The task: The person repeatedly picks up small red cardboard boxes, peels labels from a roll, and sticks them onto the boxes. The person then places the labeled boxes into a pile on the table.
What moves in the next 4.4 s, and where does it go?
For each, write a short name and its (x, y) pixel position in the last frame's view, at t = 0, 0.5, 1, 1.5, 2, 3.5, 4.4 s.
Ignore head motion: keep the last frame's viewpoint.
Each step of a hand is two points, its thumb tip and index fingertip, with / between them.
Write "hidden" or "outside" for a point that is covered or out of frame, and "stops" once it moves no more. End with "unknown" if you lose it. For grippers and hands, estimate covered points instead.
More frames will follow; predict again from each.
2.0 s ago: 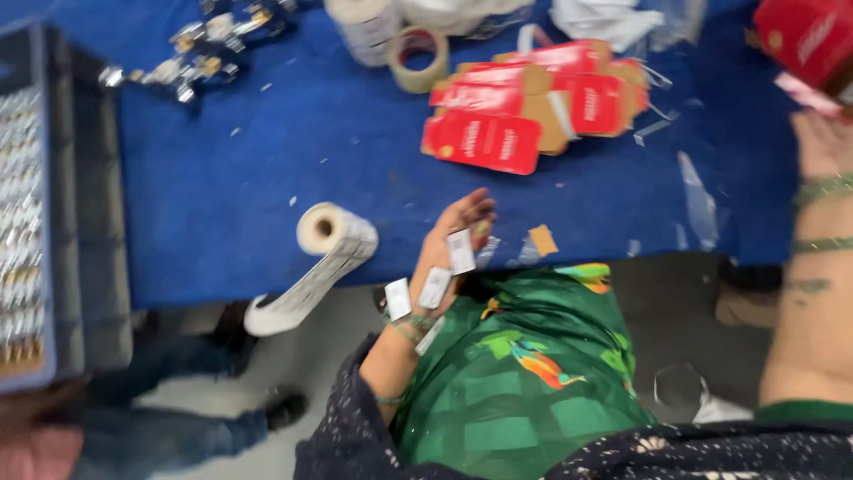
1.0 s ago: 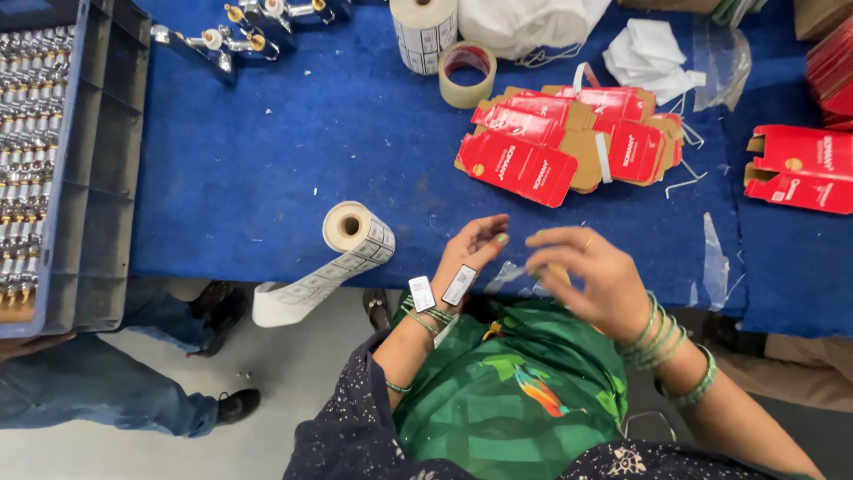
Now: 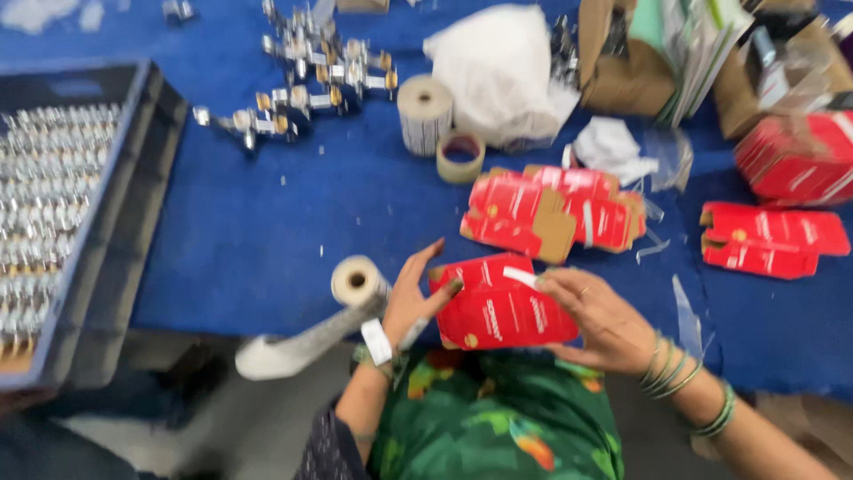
red cardboard box: (504, 304) (513, 318) (493, 335) (490, 360) (491, 370) (501, 390) (687, 239)
white barcode label: (521, 277) (576, 233) (561, 245) (515, 278) (532, 338) (512, 343) (713, 272)
left hand: (456, 284)/(439, 242) (482, 329)/(451, 266) (490, 382)/(513, 307) (466, 375)/(515, 358) (467, 394)/(528, 355) (477, 428)/(522, 370) (488, 290)/(499, 282)
right hand: (551, 350)/(540, 280) (563, 306)/(592, 238) (538, 327)/(566, 252) (504, 365)/(533, 289) (548, 336)/(539, 328) (515, 335)/(523, 292) (648, 269)/(645, 253)

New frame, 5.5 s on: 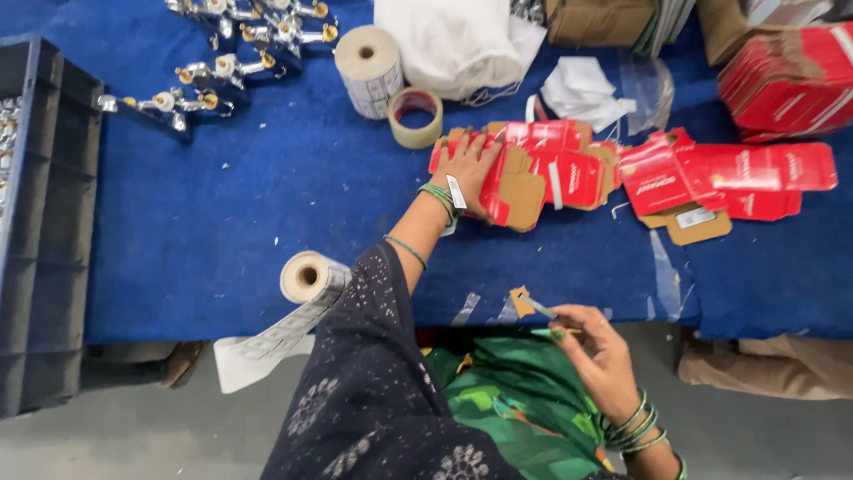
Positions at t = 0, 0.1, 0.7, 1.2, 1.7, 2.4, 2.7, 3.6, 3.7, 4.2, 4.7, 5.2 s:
red cardboard box: (490, 180) (492, 179) (474, 267) (514, 305) (488, 385) (466, 319) (476, 324) (490, 328) (487, 327) (623, 236) (708, 138) (708, 138)
stack of flat red boxes: (490, 184) (492, 183) (474, 271) (469, 263) stops
white barcode label: (540, 308) (539, 308) (546, 258) (565, 211) (533, 237) (529, 292) (494, 313) (491, 304) (488, 301) (672, 226) (733, 181) (733, 181)
left hand: (488, 225)/(501, 133) (487, 223)/(501, 128) (484, 313)/(478, 228) (500, 340)/(492, 255) (436, 414)/(529, 350) (461, 369)/(460, 315) (477, 382)/(480, 318) (484, 392)/(493, 307) (485, 388)/(489, 310) (474, 306)/(466, 261) (474, 257)/(478, 231) (500, 300)/(503, 269)
right hand: (558, 333)/(554, 312) (559, 336)/(555, 313) (536, 304)/(557, 269) (546, 287)/(574, 224) (527, 338)/(553, 251) (550, 314)/(553, 285) (505, 326)/(515, 307) (499, 302)/(520, 271) (506, 289)/(513, 268) (685, 243)/(681, 220) (576, 247)/(566, 232) (467, 347)/(438, 328)

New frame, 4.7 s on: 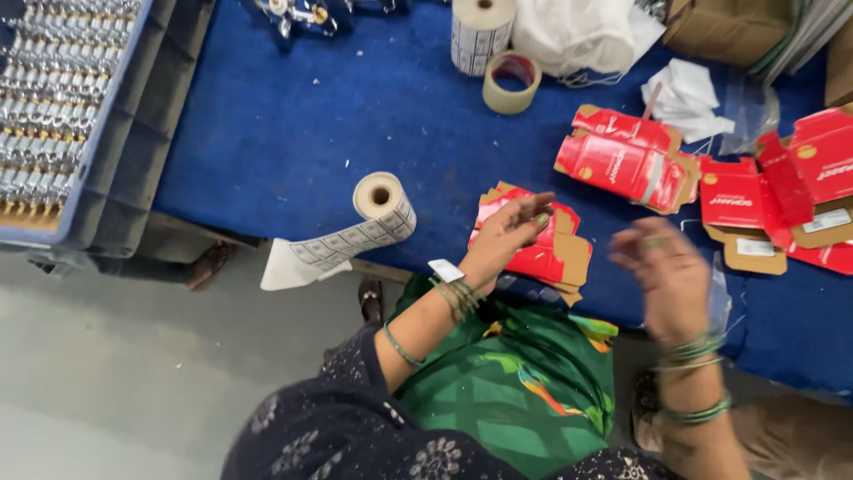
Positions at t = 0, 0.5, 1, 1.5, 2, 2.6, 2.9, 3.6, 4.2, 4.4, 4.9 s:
red cardboard box: (536, 241) (536, 241) (536, 241) (561, 242) (551, 276) (559, 269) (564, 264) (557, 250) (568, 326) (584, 346) (588, 325)
white barcode label: (445, 271) (445, 271) (576, 267) (657, 264) (655, 239) (646, 232) (642, 229) (648, 215) (658, 194) (684, 242) (732, 213)
left hand: (540, 225)/(549, 203) (550, 274)/(562, 246) (536, 281)/(550, 255) (508, 276)/(533, 209) (500, 267)/(529, 208) (537, 255)/(554, 220) (552, 216)/(560, 196) (470, 205)/(477, 188) (518, 317)/(550, 332) (489, 334)/(558, 336) (590, 263)/(599, 249)
right hand: (647, 240)/(641, 224) (517, 300)/(497, 273) (505, 341)/(502, 327) (571, 312)/(601, 283) (549, 272)/(595, 245) (530, 272)/(571, 237) (550, 247)/(593, 217) (597, 235)/(602, 222) (592, 286)/(593, 265) (568, 304)/(573, 269) (576, 294)/(625, 218)

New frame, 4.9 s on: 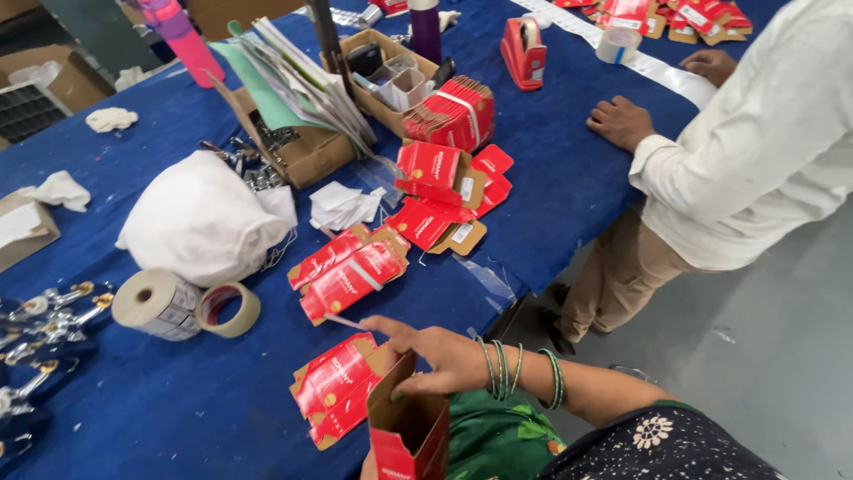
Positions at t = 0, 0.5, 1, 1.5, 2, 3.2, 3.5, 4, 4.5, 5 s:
red cardboard box: (408, 427) (405, 419) (400, 413) (377, 398) (380, 405) (371, 423) (372, 423) (385, 418) (396, 419) (401, 421)
white barcode label: (344, 321) (393, 309) (389, 311) (373, 330) (372, 329) (383, 361) (389, 375) (391, 393) (387, 381) (429, 304)
left hand: (399, 352)/(401, 328) (388, 395)/(403, 397) (390, 381)/(398, 378) (392, 370)/(395, 365) (397, 373)/(398, 358) (400, 409)/(396, 357) outside/(397, 401) (438, 479)/(378, 386) outside/(386, 388) outside/(394, 402)
right hand: (400, 397)/(365, 322) (407, 375)/(410, 319) (391, 375)/(407, 321) (379, 414)/(391, 335) (395, 434)/(393, 336) (414, 362)/(398, 354) (413, 369)/(404, 366) (404, 387)/(400, 376) (393, 392)/(387, 372) (391, 399)/(383, 354)

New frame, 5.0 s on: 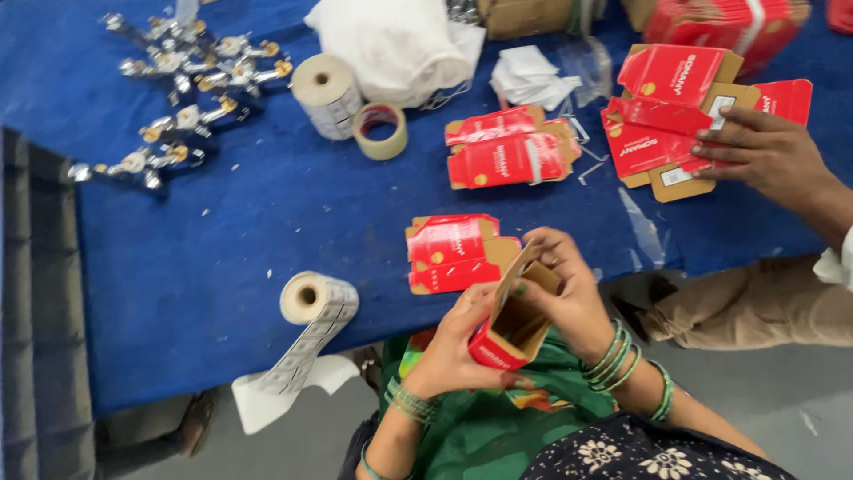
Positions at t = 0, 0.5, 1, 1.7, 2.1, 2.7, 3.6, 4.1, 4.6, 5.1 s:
label roll with trailing strip: (317, 301) (317, 301) (317, 301) (312, 276) (319, 265) (297, 135) (227, 122) (240, 130) stops
red cardboard box: (514, 313) (593, 211) hidden hidden hidden hidden hidden hidden hidden hidden
white barcode label: (585, 226) (635, 189) hidden hidden hidden hidden hidden hidden hidden hidden
white barcode label: hidden hidden hidden hidden hidden hidden hidden hidden (401, 257) (413, 280)
left hand: (518, 384)/(515, 294) (477, 323)/(459, 275) (375, 357)/(373, 338) (246, 356)/(250, 331) (282, 327)/(278, 310) (272, 186)/(275, 169) (268, 167)/(281, 148) (350, 246)/(363, 230) (375, 274)/(387, 256) (376, 268)/(392, 253)
right hand: (513, 290)/(524, 247) (653, 204)/(645, 198) (614, 157)/(612, 148) (443, 260)/(430, 237) (347, 312)/(329, 236) (284, 179)/(304, 137) (373, 210)/(364, 199) (394, 243)/(381, 221) (423, 271)/(416, 262) (446, 314)/(433, 296)

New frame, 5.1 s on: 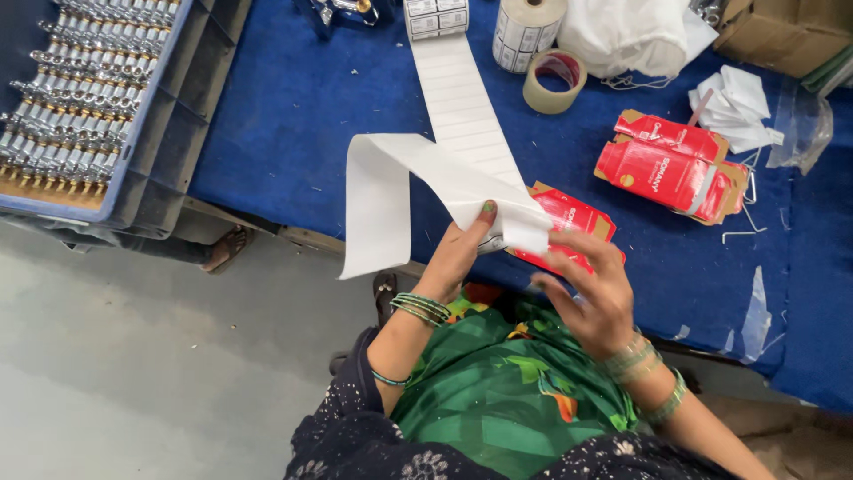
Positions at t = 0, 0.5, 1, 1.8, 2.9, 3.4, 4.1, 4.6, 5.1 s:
red cardboard box: (570, 224) (570, 224) (570, 224) (564, 249) (574, 337) (570, 291) (580, 288) (580, 290) (573, 292)
white barcode label: hidden (489, 224) (565, 289) (630, 285) hidden (702, 213) (591, 282) (580, 278) (573, 277)
white barcode label: (528, 236) (487, 219) (569, 283) (644, 286) (586, 257) (742, 223) (675, 193) (669, 190) (696, 193)
left hand: (487, 207)/(501, 204) (467, 203)/(492, 205) (312, 239)/(305, 233) (532, 279)/(568, 202) (546, 293)/(553, 271) (546, 317)/(557, 278) (567, 358)/(580, 270) (566, 363)/(582, 275) (562, 368)/(582, 281)
right hand: (537, 284)/(542, 261) (515, 245)/(506, 238) (576, 328)/(584, 309) (607, 329)/(646, 303) (590, 354)/(618, 290) (655, 302)/(721, 255) (589, 301)/(684, 221) (580, 282)/(684, 218) (594, 272)/(699, 221)

